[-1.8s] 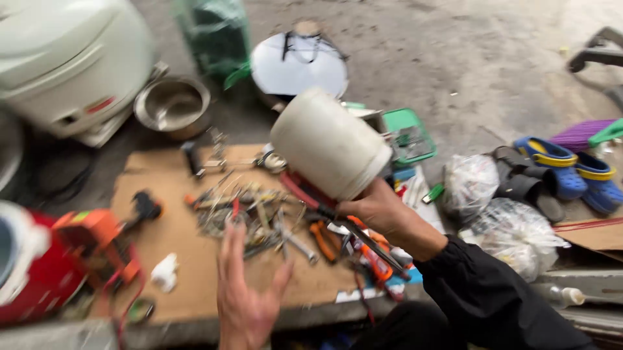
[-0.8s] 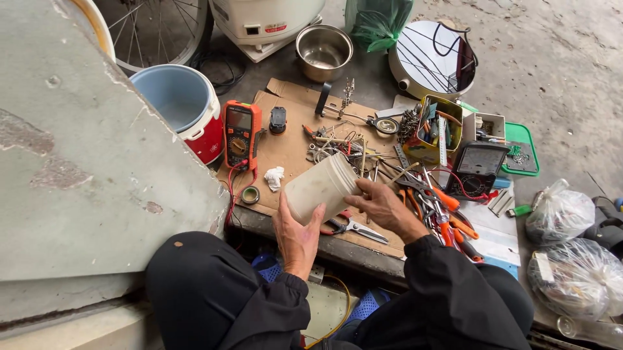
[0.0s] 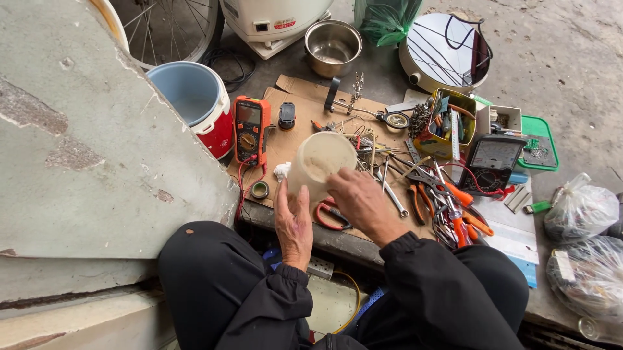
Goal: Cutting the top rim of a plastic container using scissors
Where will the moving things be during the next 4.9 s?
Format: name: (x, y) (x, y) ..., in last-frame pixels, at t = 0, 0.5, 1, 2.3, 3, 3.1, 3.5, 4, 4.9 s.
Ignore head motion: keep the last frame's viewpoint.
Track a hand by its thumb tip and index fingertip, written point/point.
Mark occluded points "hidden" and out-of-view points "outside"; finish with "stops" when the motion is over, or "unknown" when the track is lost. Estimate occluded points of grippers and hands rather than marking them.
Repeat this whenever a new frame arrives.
white plastic jar: (321, 167) (312, 175) (311, 177) (309, 178) (309, 178) (309, 178) (327, 189) (374, 221) (333, 199)
red-handled scissors: (334, 216) (334, 216) (334, 216) (423, 253) (390, 235) (382, 200) (372, 171) (448, 225) (411, 225)
left hand: (306, 187)/(285, 175) (301, 179)/(282, 173) (303, 183)/(282, 174) (379, 270)/(375, 263) (317, 230)/(293, 219) (317, 232)/(293, 221) (307, 217)/(303, 212) (349, 204)/(350, 196) (316, 199)/(326, 198)
right hand: (331, 188)/(330, 188) (349, 228)/(350, 211) (353, 249)/(361, 254) (385, 272)/(381, 277) (358, 237)/(369, 242) (348, 212)/(366, 212) (358, 182)/(368, 183) (423, 238)/(428, 240) (400, 237)/(421, 244)

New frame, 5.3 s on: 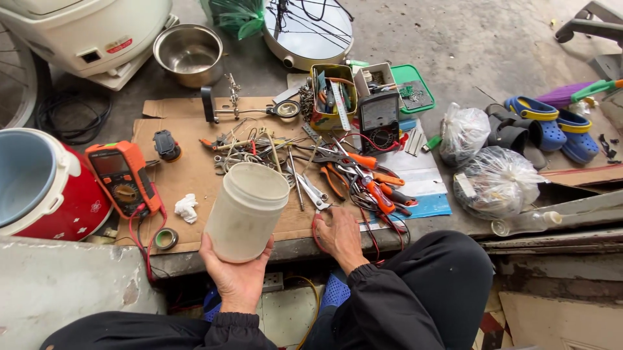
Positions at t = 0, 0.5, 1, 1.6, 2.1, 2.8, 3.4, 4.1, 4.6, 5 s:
white plastic jar: (247, 212) (270, 219) (276, 218) (285, 206) (290, 209) (290, 220) (292, 221) (305, 189) (298, 190) (294, 191)
red-handled scissors: (320, 207) (314, 240) stops
left hand: (205, 234)/(230, 216) (228, 237)/(251, 221) (246, 230)/(258, 224) (253, 233)/(258, 222) (248, 230)/(239, 222) (247, 218)/(239, 209) (232, 225)/(238, 213) (254, 224)/(259, 218) (274, 225)/(267, 223) (278, 227)/(267, 224)
right hand: (319, 220)/(329, 213) (313, 201)/(304, 190) (302, 215)/(308, 192) (306, 207)/(304, 187) (327, 204)/(321, 202) (310, 210)/(309, 208) (307, 224)/(313, 222) (298, 218)/(307, 203) (283, 226)/(287, 217) (280, 227)/(285, 216)

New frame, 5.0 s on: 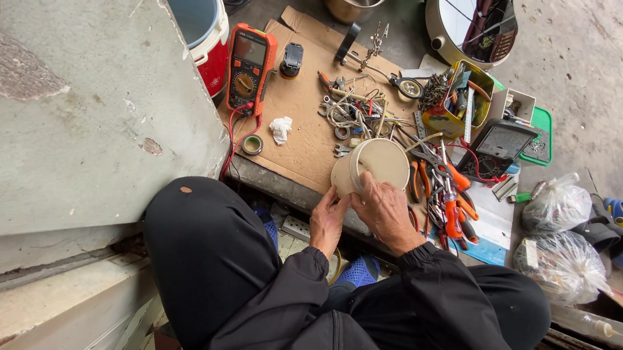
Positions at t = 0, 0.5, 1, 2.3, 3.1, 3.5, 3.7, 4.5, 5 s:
white plastic jar: (370, 171) (370, 177) (385, 186) (371, 182) (369, 182) (369, 181) (371, 180) (370, 179) (359, 165)
left hand: (353, 194)/(335, 185) (351, 179)/(319, 174) (380, 158)/(350, 156) (352, 163)/(338, 164) (350, 162)/(338, 165) (349, 163)/(337, 164) (348, 164)/(335, 162) (343, 166)/(334, 163) (323, 146)/(343, 153)
right hand: (354, 195)/(365, 189) (372, 188)/(388, 183) (399, 195)/(407, 184) (384, 192)/(391, 186) (382, 192)/(389, 186) (383, 193)/(390, 187) (383, 192)/(391, 188) (384, 195)/(395, 193) (453, 176)/(441, 175)

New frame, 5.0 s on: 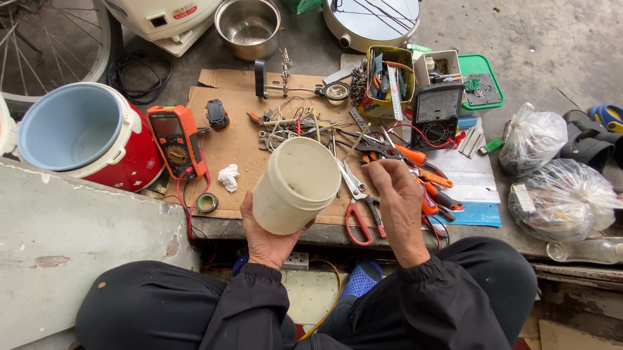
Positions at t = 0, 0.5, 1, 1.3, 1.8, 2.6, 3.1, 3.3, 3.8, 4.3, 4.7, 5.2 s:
white plastic jar: (295, 186) (285, 189) (304, 209) (308, 209) (303, 184) (314, 183) (328, 192) (325, 194) (323, 193) (323, 193) (322, 194) (315, 192)
red-handled scissors: (360, 204) (360, 204) (361, 200) (365, 211) (380, 245) (395, 249) (384, 255) (380, 254) (380, 249) (380, 248) (380, 248) (377, 240)
left hand: (249, 185)/(278, 180) (236, 194)/(278, 181) (246, 199)/(279, 185) (249, 200)/(280, 184) (254, 193)/(274, 175) (276, 203)/(272, 155) (299, 207)/(280, 157) (301, 205)/(279, 158) (305, 205)/(278, 159) (307, 207)/(279, 159) (306, 207)/(278, 159) (292, 201)/(281, 176)
right hand: (367, 168)/(362, 168) (348, 194)/(358, 195) (359, 223)/(378, 213) (356, 225)/(373, 226) (379, 234)/(366, 250) (367, 258)/(384, 270) (369, 255)/(388, 268) (368, 253)/(384, 265) (366, 249)/(382, 259) stops

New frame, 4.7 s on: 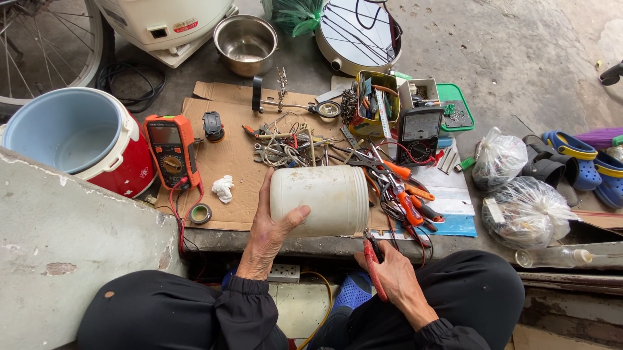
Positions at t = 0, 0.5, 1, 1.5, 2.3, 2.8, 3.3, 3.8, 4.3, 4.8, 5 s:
white plastic jar: (319, 201) (310, 200) (306, 206) (291, 202) (273, 209) (279, 207) stops
red-handled scissors: (372, 253) (368, 245) (355, 238) (338, 221) stops
dark open-end wrench: hidden hidden hidden hidden hidden (269, 153) (269, 153) (269, 153) (231, 143) (240, 163) (222, 187)
tangled bundle of white wires: (279, 151) (279, 151) (279, 151) (279, 151) (274, 150) (319, 146) (311, 140) stops
cream-sleeved red wire: hidden hidden hidden hidden hidden (272, 137) (272, 137) (272, 137) (251, 151) stops
left hand: (305, 214)/(274, 168) (288, 209)/(274, 185) (275, 210)/(274, 203) (266, 207)/(260, 189) (252, 213)/(241, 201) (261, 215)/(249, 202) (245, 162)/(243, 165) (254, 170)/(255, 160) (235, 151)/(232, 148) (233, 162)/(225, 155) (214, 185)/(206, 177)
right hand: (355, 254)/(369, 263) (356, 251)/(372, 262) (345, 243)/(367, 260) (351, 203)/(356, 204) (279, 168)/(287, 145) (333, 152)/(340, 136) (315, 126)/(319, 111) (321, 123)/(326, 112) (326, 128)/(330, 116) (330, 157)/(331, 143) (313, 175)/(308, 169)

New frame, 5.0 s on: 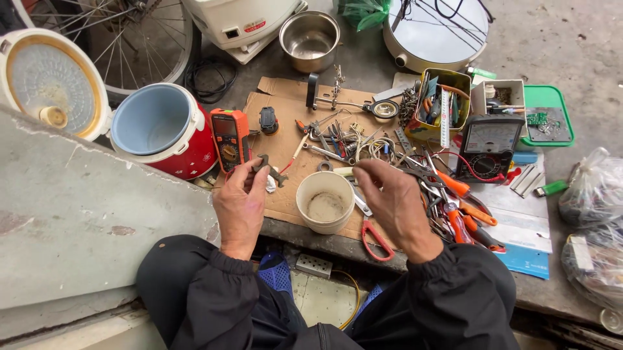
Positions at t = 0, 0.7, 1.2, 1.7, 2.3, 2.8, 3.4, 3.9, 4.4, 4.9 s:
white plastic jar: (325, 202) (377, 199) (371, 195) (366, 192) (367, 193) (370, 188) (369, 190) (359, 189) (357, 209) (359, 206)
dark open-end wrench: (272, 171) (329, 192) (342, 195) (344, 192) (341, 191) (343, 187) (343, 187) (335, 164) (338, 174) (351, 193)
left hand: (265, 168)/(261, 160) (332, 171)/(332, 161) (345, 174)/(343, 166) (347, 167)/(342, 167) (347, 167)/(339, 170) (348, 167)/(339, 172) (351, 167)/(342, 168) (341, 160)/(337, 161) (341, 173)/(340, 168) (360, 196)/(352, 191)
right hand: (357, 172)/(355, 166) (374, 147)/(378, 158) (358, 130)/(369, 154) (364, 120)/(372, 147) (385, 108)/(377, 143) (389, 110)/(380, 142) (388, 114)/(386, 145) (383, 131)/(381, 157) (383, 158)/(387, 177) (374, 172)/(380, 192)

